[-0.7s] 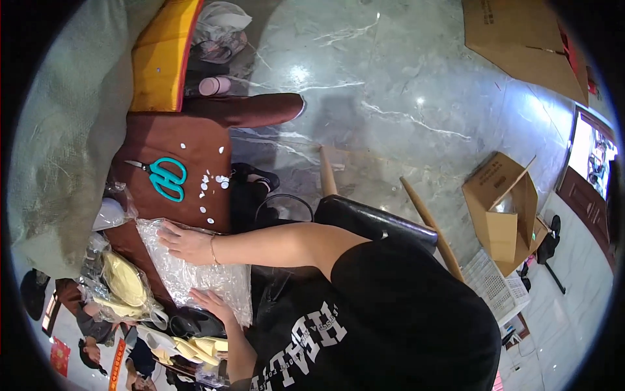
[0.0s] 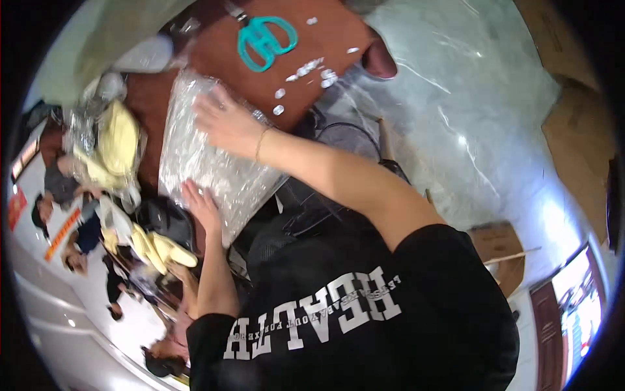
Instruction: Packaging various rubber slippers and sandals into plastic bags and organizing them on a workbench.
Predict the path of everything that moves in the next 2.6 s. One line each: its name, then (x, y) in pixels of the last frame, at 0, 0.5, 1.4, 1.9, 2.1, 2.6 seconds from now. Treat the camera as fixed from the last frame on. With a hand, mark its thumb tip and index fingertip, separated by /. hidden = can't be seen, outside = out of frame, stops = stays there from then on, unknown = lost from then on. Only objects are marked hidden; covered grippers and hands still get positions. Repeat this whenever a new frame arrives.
left hand: (206, 191)/(187, 180) (211, 182)/(190, 175) (205, 179)/(192, 171) (214, 150)/(191, 144) (215, 148)/(192, 141) (212, 152)/(186, 149)
right hand: (212, 137)/(198, 121) (210, 129)/(197, 113) (222, 116)/(199, 105) (165, 133)/(144, 131) (151, 144)/(127, 151) (91, 127)/(83, 123)

